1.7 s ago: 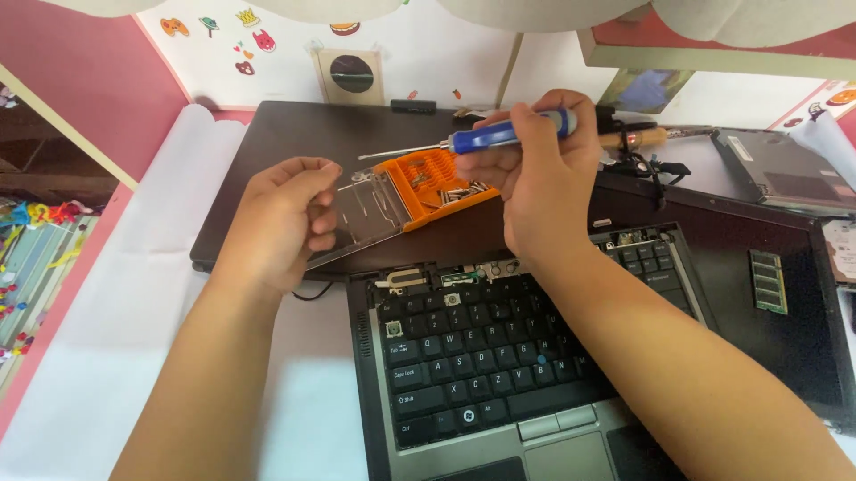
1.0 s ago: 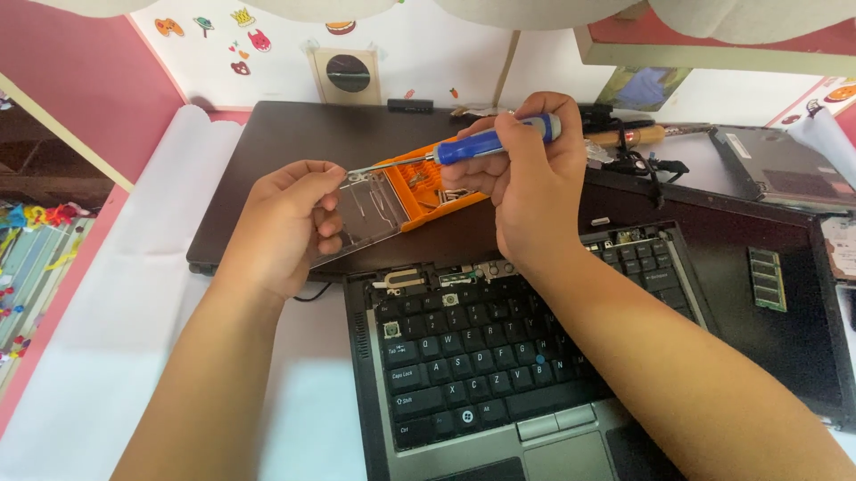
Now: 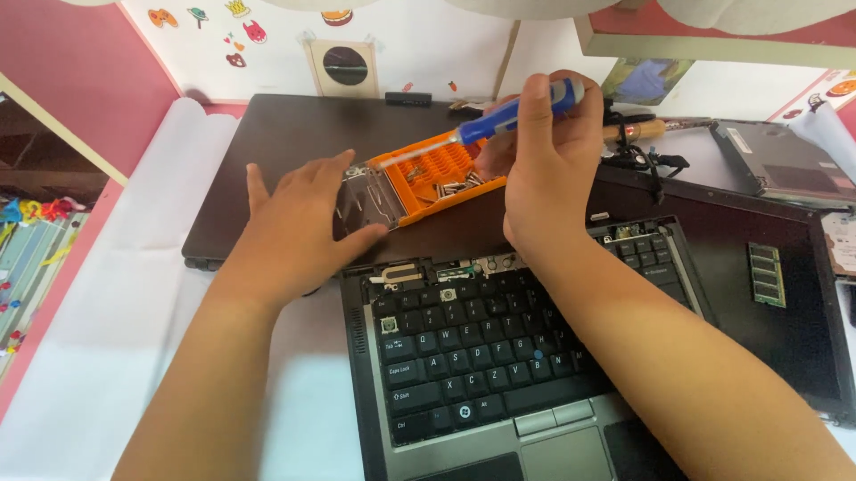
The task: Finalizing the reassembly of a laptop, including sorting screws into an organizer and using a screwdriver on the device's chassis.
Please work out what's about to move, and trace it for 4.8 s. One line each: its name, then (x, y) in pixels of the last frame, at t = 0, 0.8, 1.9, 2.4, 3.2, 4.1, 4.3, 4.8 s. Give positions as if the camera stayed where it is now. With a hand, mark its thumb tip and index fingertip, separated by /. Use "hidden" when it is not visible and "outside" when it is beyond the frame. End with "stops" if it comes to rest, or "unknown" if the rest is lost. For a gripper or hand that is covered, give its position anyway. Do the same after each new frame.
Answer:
blue-handled screwdriver: (488, 126) (497, 128) (488, 162) (496, 162) (493, 163) (526, 149) (519, 148) (526, 145)
left hand: (383, 228)/(351, 156) (403, 230)/(364, 154) (393, 237)/(367, 135) stops
right hand: (541, 78)/(538, 92) (558, 83)/(550, 79) (513, 120)/(538, 116) (524, 116)/(541, 115) (517, 100)/(533, 108) (499, 124)/(515, 126) (486, 130)/(508, 127) (496, 124)/(516, 127)

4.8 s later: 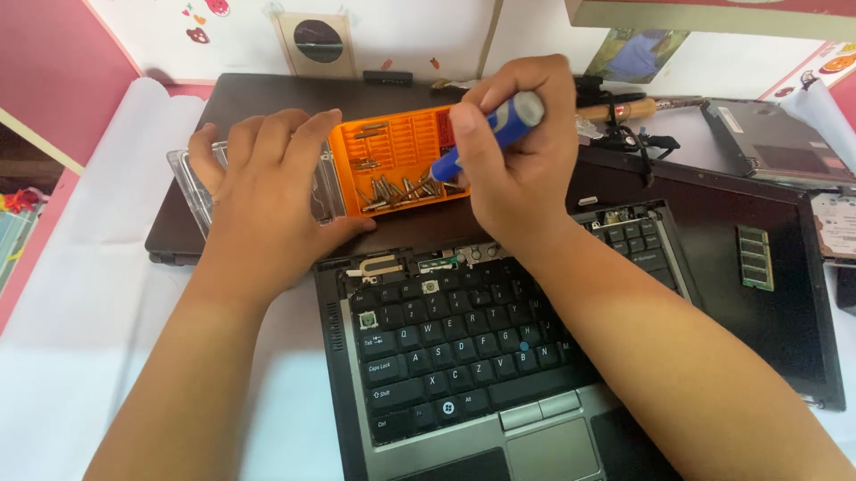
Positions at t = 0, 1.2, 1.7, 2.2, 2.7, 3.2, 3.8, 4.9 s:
blue-handled screwdriver: (500, 127) (479, 124) (498, 122) (406, 183) (408, 175) (413, 168) (418, 174) (416, 161)
orange bit case with clear lid: (379, 166) (377, 170) (374, 186) (358, 188) (364, 189) stops
left hand: (370, 229)/(333, 117) (370, 229)/(329, 122) (369, 218)/(338, 144) (381, 242)/(348, 143) (384, 242)/(356, 143) (384, 243)/(356, 143) (387, 241)/(356, 143) (388, 234)/(367, 173)
right hand: (467, 103)/(489, 106) (519, 62)/(536, 69) (539, 64)/(555, 69) (379, 193)/(370, 175) (392, 184)/(387, 181) (387, 172)/(387, 172) (388, 186)/(391, 181) (391, 175)/(386, 177)

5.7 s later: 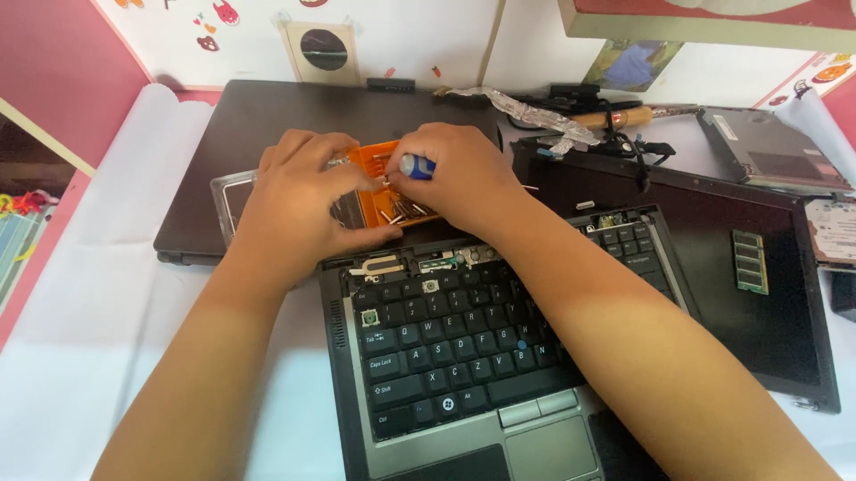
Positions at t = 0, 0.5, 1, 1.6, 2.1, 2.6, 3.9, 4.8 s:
blue-handled screwdriver: (421, 167) (414, 176) (425, 164) (447, 155) (468, 146) (474, 144) (458, 171) (463, 174)
orange bit case with clear lid: (377, 190) (375, 190) (375, 186) (380, 182) (378, 176) (379, 175) (370, 167) (370, 167)
left hand: (395, 235)/(375, 190) (392, 235)/(373, 166) (393, 236)/(374, 156) (387, 233)/(375, 177) (378, 231)/(362, 173) (378, 232)/(365, 171) (363, 226)/(335, 169) (362, 225)/(334, 172)
right hand: (396, 175)/(394, 182) (398, 184)/(395, 179) (407, 173)/(402, 165) (424, 169)/(427, 165) (448, 152)/(436, 151) (440, 145)/(435, 147) (448, 177)/(448, 172) (447, 188)/(454, 191)

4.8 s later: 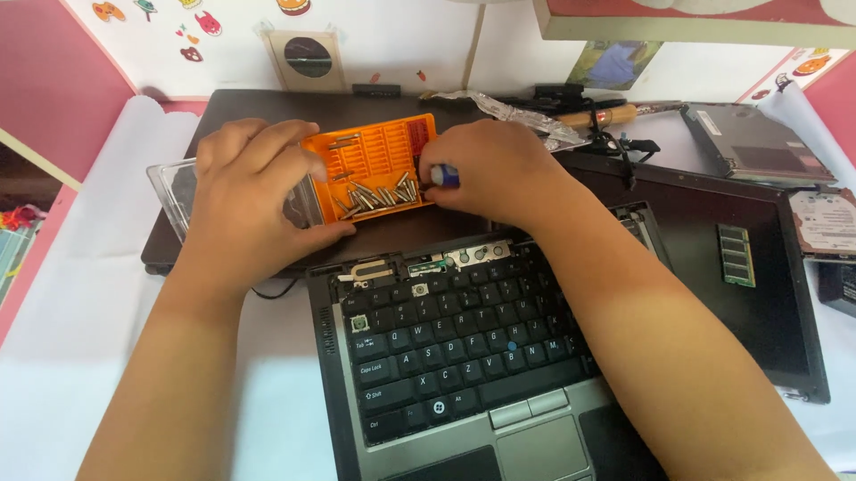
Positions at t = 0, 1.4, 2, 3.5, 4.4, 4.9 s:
blue-handled screwdriver: (448, 176) (414, 181) (454, 147) (420, 181) (443, 154) (448, 148)
left hand: (349, 230)/(317, 178) (368, 239)/(340, 153) (353, 236)/(323, 147) (369, 236)/(342, 150) stops
right hand: (433, 191)/(440, 193) (393, 180)/(392, 175) (418, 151)/(432, 155) (396, 189)/(394, 189) (404, 154)/(396, 152) (418, 146)/(400, 135)

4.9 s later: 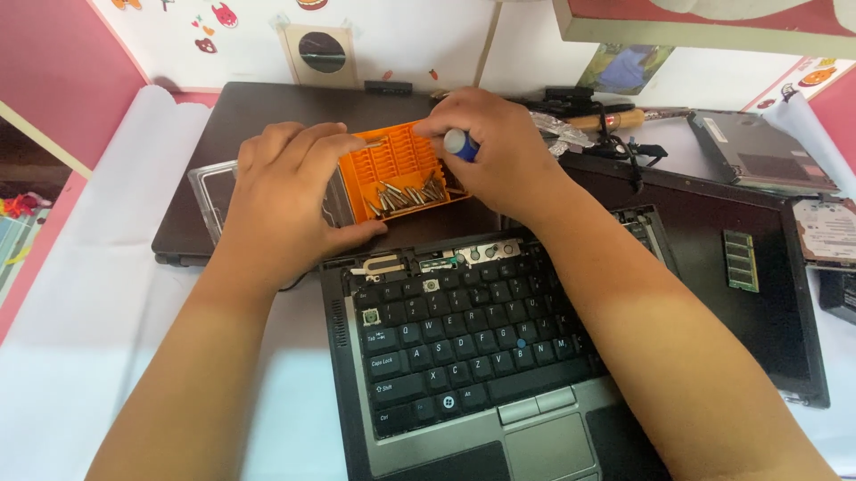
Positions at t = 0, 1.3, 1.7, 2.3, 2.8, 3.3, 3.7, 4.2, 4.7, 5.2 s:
blue-handled screwdriver: (464, 146) (460, 156) (458, 157) (471, 142) (446, 165) (450, 172) (454, 172) (464, 149) (466, 157) (444, 173)
left hand: (380, 232)/(358, 143) (380, 228)/(360, 165) (381, 227)/(361, 164) (381, 227)/(361, 163) (381, 229)/(361, 164) (381, 226)/(362, 165) (382, 226)/(363, 163) (381, 227)/(362, 160) (379, 236)/(353, 138) (379, 231)/(359, 161)
right hand: (434, 143)/(418, 132) (429, 162)/(430, 171) (429, 167)/(431, 175) (434, 148)/(433, 155) (421, 174)/(429, 171) (420, 185)/(417, 185) (427, 187)/(422, 188) (440, 154)/(432, 151) (435, 165)/(439, 166) (428, 183)/(428, 179)

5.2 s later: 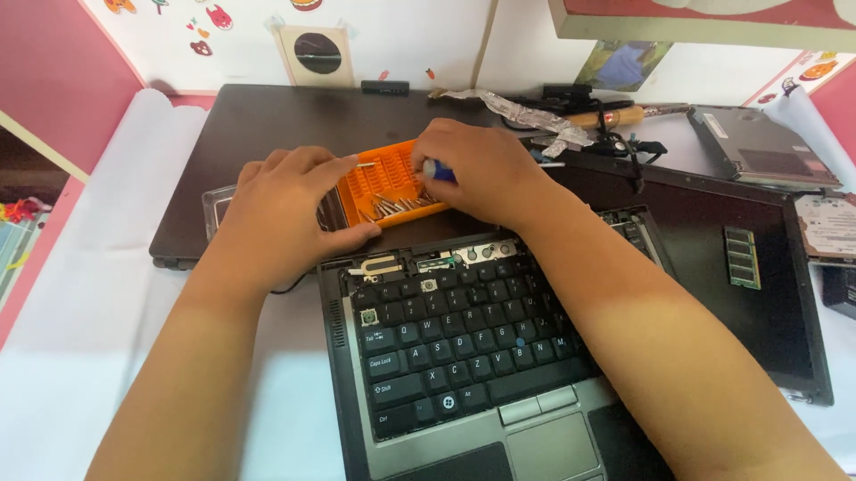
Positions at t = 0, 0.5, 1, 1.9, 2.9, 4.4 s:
blue-handled screwdriver: (441, 172) (462, 133) (459, 155) (456, 162) (467, 148) (463, 142)
orange bit case with clear lid: (377, 187) (374, 185) (374, 186) (374, 186) (373, 182) (367, 165)
left hand: (376, 231)/(356, 161) (375, 225)/(356, 161) (375, 227)/(354, 161) (377, 227)/(355, 161) (377, 228)/(351, 153) (366, 225)/(336, 122)
right hand: (425, 182)/(424, 179) (433, 140)/(439, 140) (435, 170)/(427, 170) (442, 177)/(425, 174) (439, 155)/(446, 154) (437, 131)/(454, 125)

